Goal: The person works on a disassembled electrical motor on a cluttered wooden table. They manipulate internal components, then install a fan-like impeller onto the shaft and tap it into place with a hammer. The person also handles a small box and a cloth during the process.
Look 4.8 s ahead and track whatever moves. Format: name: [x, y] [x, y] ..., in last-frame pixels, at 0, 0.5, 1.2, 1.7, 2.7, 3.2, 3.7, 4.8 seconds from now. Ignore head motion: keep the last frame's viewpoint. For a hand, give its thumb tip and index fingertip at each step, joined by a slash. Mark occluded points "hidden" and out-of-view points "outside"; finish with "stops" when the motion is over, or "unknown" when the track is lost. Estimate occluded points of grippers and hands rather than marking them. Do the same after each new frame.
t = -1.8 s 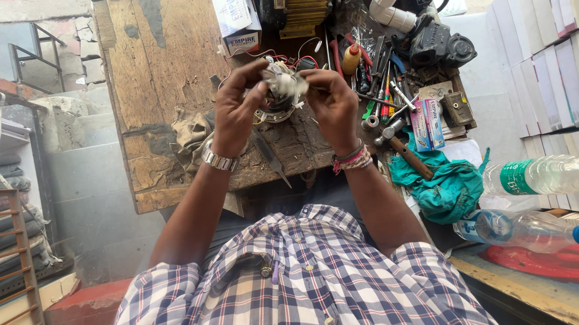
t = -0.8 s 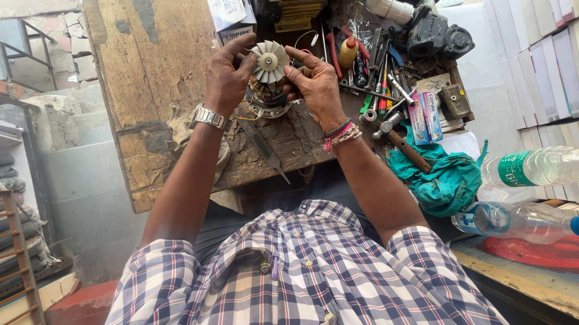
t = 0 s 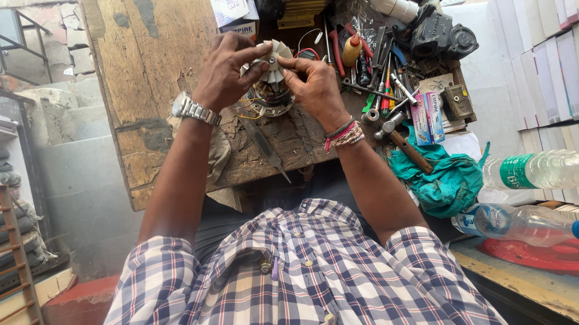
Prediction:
white plastic fan impeller: [272, 60] [273, 60] [273, 60] [269, 51] [214, 109] [209, 114] [267, 64] [270, 60]
left hand: [268, 67]/[269, 47] [268, 72]/[271, 48] [270, 71]/[273, 49] [275, 74]/[263, 34] [229, 129]/[195, 90] [225, 134]/[188, 97] [273, 89]/[254, 45] [278, 85]/[264, 47]
right hand: [284, 71]/[279, 58] [281, 72]/[279, 60] [284, 69]/[280, 58] [294, 63]/[291, 48] [318, 89]/[318, 85] [315, 88]/[318, 86] [313, 101]/[314, 97] [271, 74]/[273, 43]

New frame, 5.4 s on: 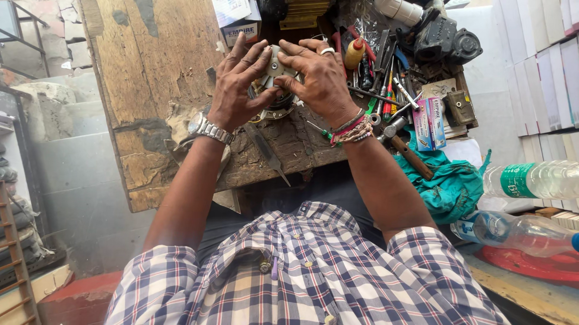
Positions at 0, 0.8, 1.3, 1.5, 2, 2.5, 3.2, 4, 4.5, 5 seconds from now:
white plastic fan impeller: [274, 65] [272, 60] [274, 58] [271, 52] [263, 37] [244, 30] [235, 24] [277, 42] [271, 40] [268, 55]
left hand: [278, 90]/[269, 50] [268, 70]/[266, 44] [272, 71]/[267, 41] [275, 64]/[269, 37] [258, 53]/[254, 35] [242, 40]/[243, 29] [233, 34]/[238, 27] [273, 49]/[277, 33] [259, 47]/[258, 23] [257, 58]/[258, 31]
right hand: [275, 84]/[280, 57] [275, 76]/[277, 49] [277, 77]/[279, 49] [275, 69]/[281, 31] [305, 105]/[308, 87] [294, 97]/[294, 81] [294, 93]/[291, 83] [295, 43]/[291, 29] [281, 63]/[282, 44] [284, 76]/[284, 58]

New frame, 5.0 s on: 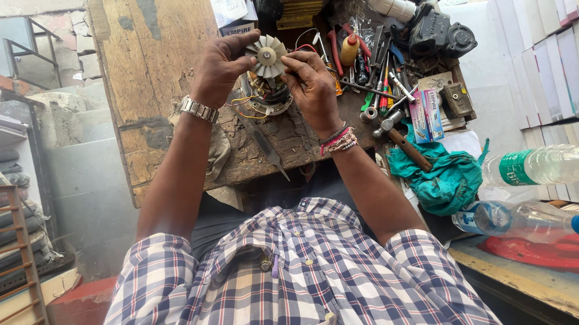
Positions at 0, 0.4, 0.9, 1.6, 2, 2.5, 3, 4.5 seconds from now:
white plastic fan impeller: [266, 56] [270, 59] [272, 59] [272, 67] [273, 64] stops
ball-peen hammer with wooden handle: [404, 144] [404, 144] [404, 144] [404, 144] [404, 144] [404, 144] [404, 144] [416, 68]
left hand: [256, 60]/[256, 34] [261, 61]/[267, 39] [268, 73]/[267, 55] [269, 84]/[270, 58] [271, 83]/[269, 58] [277, 75]/[271, 38] [275, 76]/[269, 38] [280, 84]/[272, 36]
right hand: [282, 75]/[281, 58] [274, 78]/[277, 55] [274, 81]/[275, 57] [276, 88]/[281, 69] [276, 85]/[279, 61] [281, 80]/[278, 56] [287, 80]/[285, 54] [411, 107]/[431, 70]

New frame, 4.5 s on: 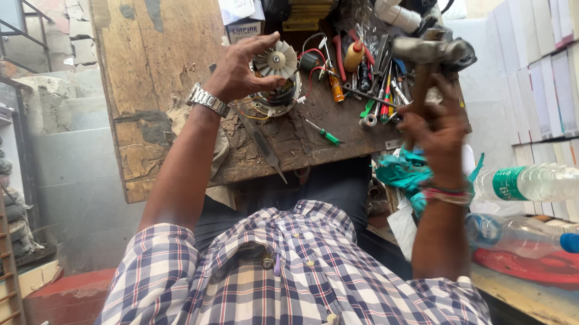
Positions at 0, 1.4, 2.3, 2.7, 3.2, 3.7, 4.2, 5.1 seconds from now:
ball-peen hammer with wooden handle: [422, 79] [320, 48] [311, 66] [310, 58] [301, 49] [303, 41] [302, 49] [297, 45]
left hand: [283, 85]/[278, 35] [282, 85]/[278, 34] [284, 86]/[278, 35] [285, 86]/[282, 36] [284, 85]/[284, 45] [283, 86]/[275, 32] [282, 85]/[260, 15] [282, 85]/[263, 18]
right hand: [412, 116]/[434, 81] [327, 85]/[334, 55] [323, 91]/[321, 64] [323, 89]/[325, 62] [311, 83]/[313, 54] [311, 75]/[317, 47] [308, 80]/[313, 51] [303, 78]/[307, 51]

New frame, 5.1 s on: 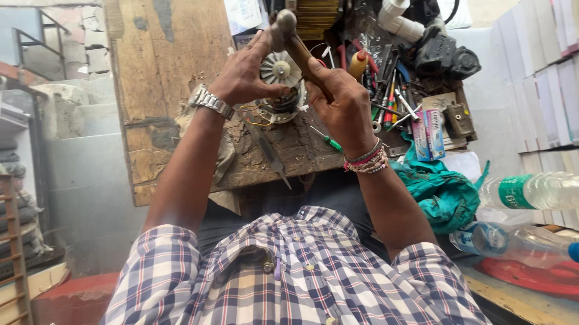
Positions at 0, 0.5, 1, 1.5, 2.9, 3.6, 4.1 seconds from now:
white plastic fan impeller: [281, 70] [279, 69] [278, 73] [268, 73] [280, 65] stops
ball-peen hammer with wooden handle: [300, 54] [347, 76] [372, 142] [374, 157] [369, 135] stops
left hand: [288, 93]/[269, 28] [279, 77]/[276, 58] [276, 63]/[272, 59] [308, 155]/[305, 152] [288, 82]/[270, 63] [270, 99]/[270, 99] [249, 140]/[247, 140]
right hand: [307, 86]/[311, 60] [342, 105]/[350, 84] [367, 161]/[375, 148] [368, 172]/[373, 163] [308, 195]/[309, 181] [311, 194]/[313, 182] [318, 159]/[316, 152]

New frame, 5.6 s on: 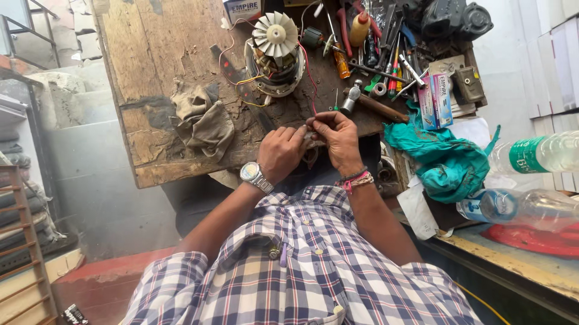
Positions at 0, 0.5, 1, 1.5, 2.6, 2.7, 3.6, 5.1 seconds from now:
small whitish tube: [327, 46] [327, 46] [327, 46] [314, 117] [313, 101] [316, 96] [319, 60] [319, 60]
red motor lead wire: [312, 90] [304, 92] [309, 62] stops
left hand: [309, 143]/[305, 127] [297, 127]/[291, 128] [297, 155]/[293, 144] [315, 123]/[319, 125] [309, 113]/[317, 123] [312, 114]/[319, 125] [305, 116]/[299, 104] [311, 165]/[311, 159]
right hand: [317, 122]/[317, 117] [316, 92]/[319, 83] [335, 46]/[333, 40] [316, 104]/[314, 101] [317, 88]/[314, 91] [307, 95]/[304, 98] [322, 101]/[323, 92] [362, 245]/[364, 255]

